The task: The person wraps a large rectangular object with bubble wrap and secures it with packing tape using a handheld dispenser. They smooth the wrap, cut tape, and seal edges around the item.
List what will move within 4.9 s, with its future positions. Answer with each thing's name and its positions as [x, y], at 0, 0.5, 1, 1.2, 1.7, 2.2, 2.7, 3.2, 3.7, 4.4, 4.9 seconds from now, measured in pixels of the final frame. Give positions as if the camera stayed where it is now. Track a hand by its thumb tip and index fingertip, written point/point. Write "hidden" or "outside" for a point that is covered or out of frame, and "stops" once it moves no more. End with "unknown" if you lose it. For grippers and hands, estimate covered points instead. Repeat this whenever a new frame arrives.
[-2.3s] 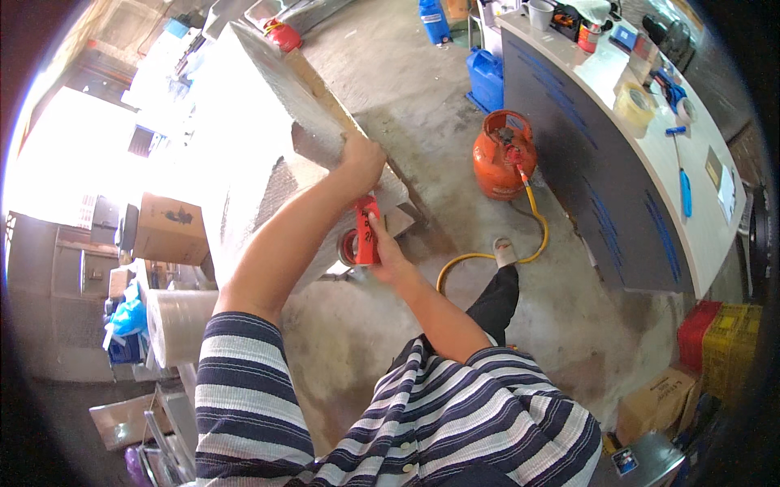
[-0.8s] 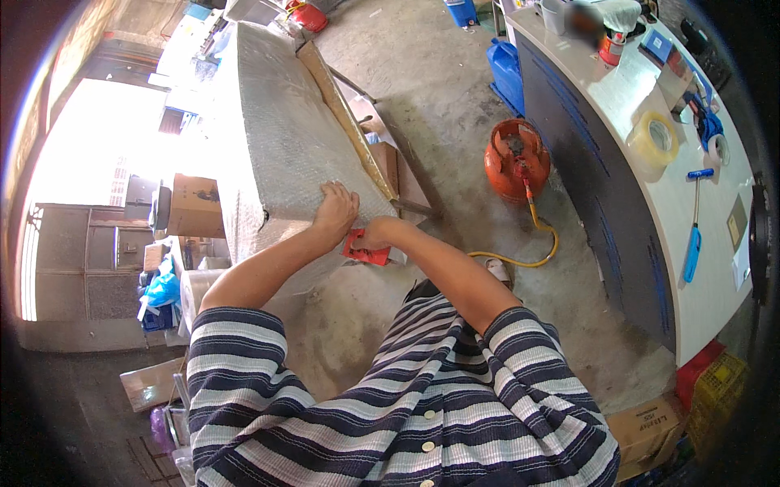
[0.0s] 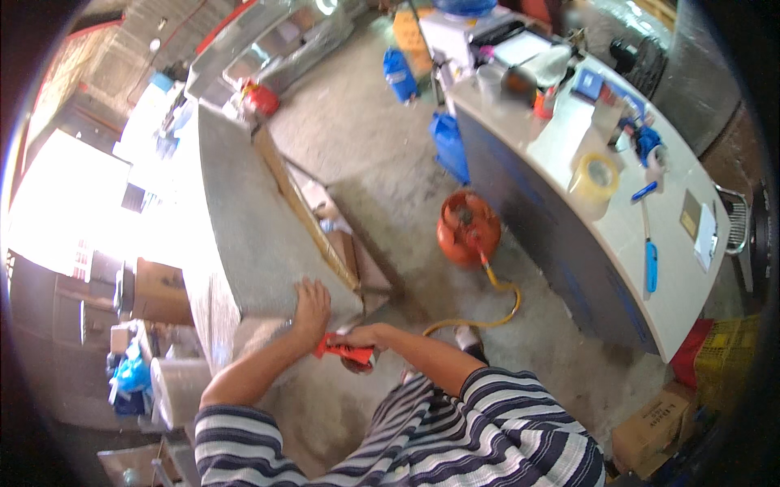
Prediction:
red handheld tape dispenser: [349, 352] [355, 379] [447, 333] [430, 347] [381, 336] [313, 363] [371, 390] [421, 403] [419, 389] [426, 388] [425, 394]
left hand: [321, 310]/[322, 285] [328, 307]/[333, 282] [365, 349]/[368, 323] [390, 330]/[393, 323] [361, 294]/[356, 294] [286, 252]/[287, 249] [314, 355]/[310, 347] [378, 415]/[383, 364] [368, 402]/[372, 378] [370, 380]/[401, 393] [392, 380]/[410, 392]
right hand: [326, 340]/[348, 360] [339, 376]/[359, 381] [445, 334]/[443, 339] [427, 353]/[431, 347] [380, 343]/[383, 345] [317, 353]/[312, 367] [372, 399]/[386, 388] [414, 414]/[434, 402] [420, 398]/[435, 392] [436, 375]/[424, 389] [433, 399]/[429, 383]

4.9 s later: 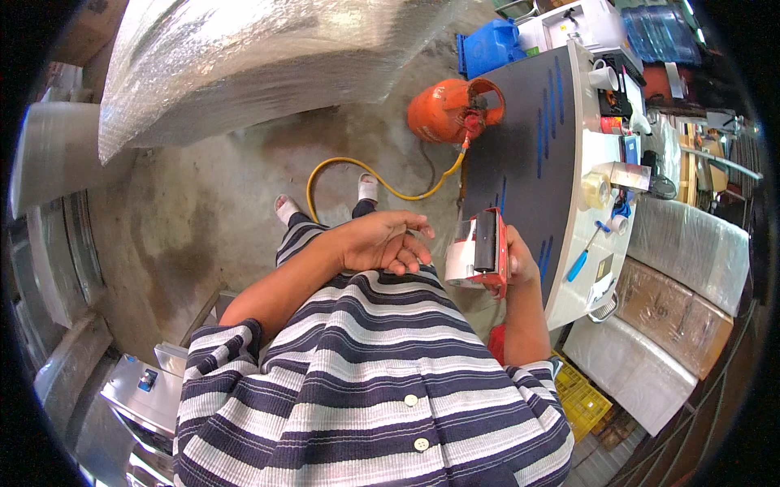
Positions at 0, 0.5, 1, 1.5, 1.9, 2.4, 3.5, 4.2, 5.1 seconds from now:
red handheld tape dispenser: [481, 253] [479, 267] [470, 230] [435, 182] [384, 127] [329, 110] [349, 196] [441, 6] [405, 67]
left hand: [420, 214]/[430, 238] [414, 192]/[418, 185] [493, 109]/[506, 95] [537, 65]/[536, 50] outside/[459, 1] outside [267, 116]/[307, 78] [461, 13]/outside [400, 2]/outside
right hand: [512, 266]/[479, 241] [492, 282]/[480, 267] [473, 246]/[472, 230] [442, 192]/[426, 194] [398, 125]/[365, 144] [344, 104]/[312, 117] [351, 192]/[355, 194] outside/[426, 16] [405, 67]/[407, 71]

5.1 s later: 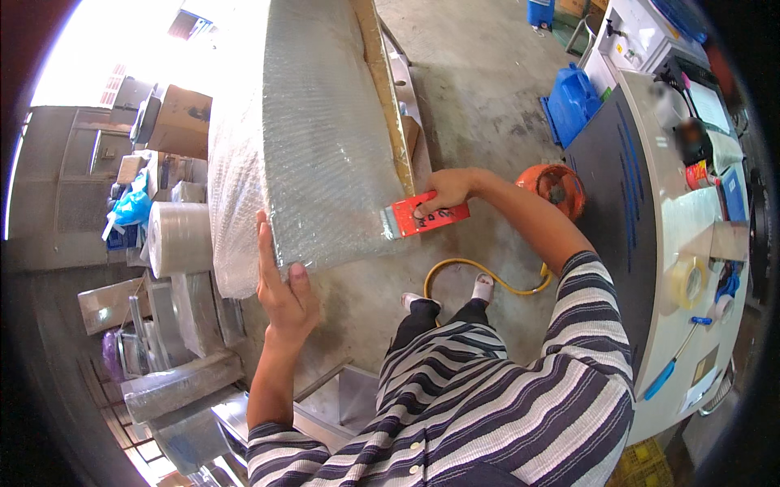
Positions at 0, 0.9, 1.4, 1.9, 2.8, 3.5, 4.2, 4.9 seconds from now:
red handheld tape dispenser: [424, 214] [481, 198] [493, 295] [393, 287] [376, 268] [383, 266] [411, 259] [452, 280]
left hand: [292, 261]/[261, 222] [412, 239]/[408, 216] [426, 257]/[424, 238] [413, 308]/[411, 301] [352, 302]/[345, 283] [363, 293]/[340, 257] [362, 274]/[335, 255] [395, 289]/[403, 274]
right hand: [417, 220]/[434, 212] [450, 228]/[457, 216] [508, 286]/[492, 288] [390, 302]/[397, 286] [369, 280]/[381, 261] [380, 278]/[391, 269] [407, 265]/[416, 262] [454, 269]/[447, 277]

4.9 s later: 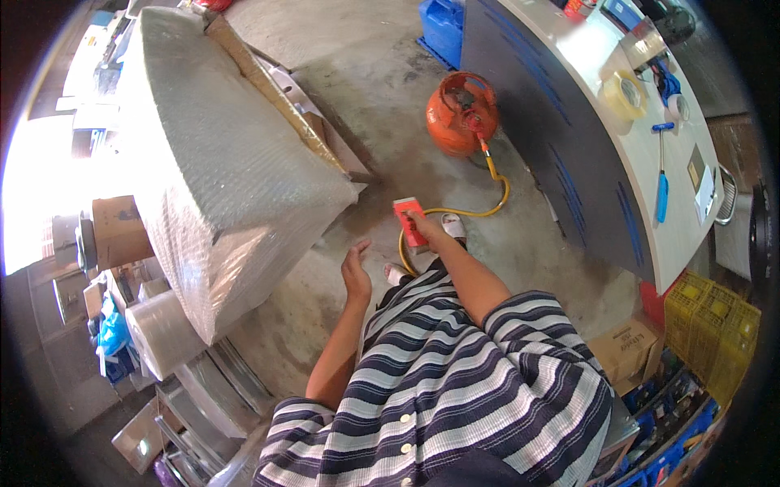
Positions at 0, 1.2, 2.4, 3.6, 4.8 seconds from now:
red handheld tape dispenser: [411, 222] [494, 226] [471, 226] [380, 298] [278, 382]
large bubble-wrapped rectangular object: [219, 164] [219, 164] [179, 198] [188, 218] [205, 211]
left hand: [357, 251]/[358, 236] [332, 226]/[352, 211] [212, 250]/[233, 230] [223, 335]/[238, 316] [243, 373]/[243, 371]
right hand: [406, 210]/[405, 222] [488, 219]/[495, 228] [466, 225]/[475, 228] [377, 295]/[381, 297] [281, 398]/[292, 381]

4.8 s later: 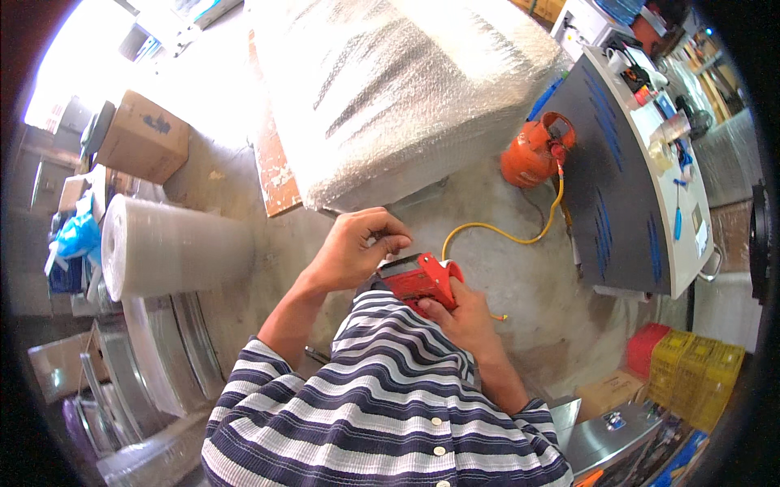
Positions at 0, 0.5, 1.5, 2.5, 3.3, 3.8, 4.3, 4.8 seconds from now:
red handheld tape dispenser: [418, 281] [360, 234] [377, 232] [381, 245] [430, 298] [426, 269] [406, 232] [398, 219]
left hand: [399, 238]/[401, 236] [329, 153]/[327, 149] [342, 210]/[358, 187] [344, 227]/[361, 201] [384, 252]/[391, 220] [419, 237]/[420, 242] [360, 126]/[363, 120] [373, 116]/[361, 75]
right hand: [420, 302]/[434, 285] [359, 240]/[373, 239] [368, 225]/[375, 227] [380, 239]/[394, 257] [432, 295]/[435, 310] [422, 283]/[437, 276] [405, 238]/[418, 239] [399, 223]/[410, 225]

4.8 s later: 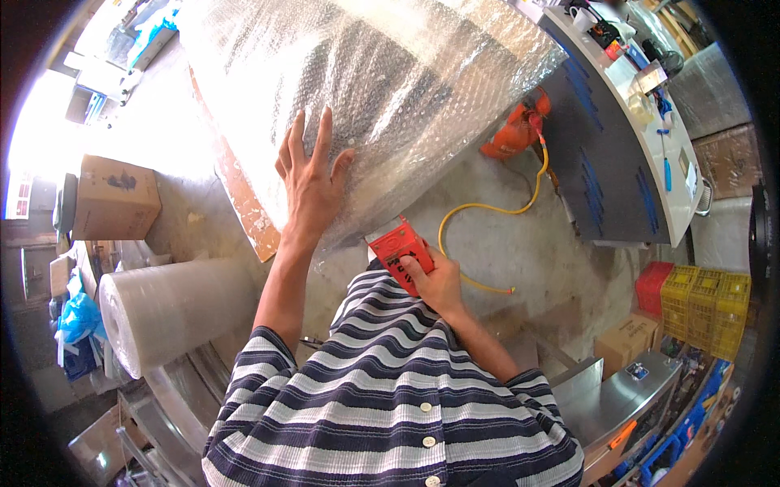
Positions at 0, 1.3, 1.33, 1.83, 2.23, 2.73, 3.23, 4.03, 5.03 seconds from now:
red handheld tape dispenser: [401, 253] [421, 287] [423, 286] [467, 273] [462, 271] [449, 239] [444, 217] [437, 208] [438, 201]
left hand: [350, 154]/[325, 112] [358, 247]/[376, 216] [359, 245]/[376, 215] [392, 241]/[371, 178] [440, 249]/[437, 216] [403, 172]/[407, 173] [395, 127]/[391, 99] [413, 187]/[430, 154] [397, 207]/[426, 178]
right hand: [403, 260]/[413, 254] [417, 277]/[438, 282] [420, 279]/[439, 285] [467, 269]/[473, 283] [455, 293]/[471, 270] [442, 261]/[461, 243] [441, 223]/[455, 225] [434, 214]/[442, 213] [437, 209]/[453, 208]

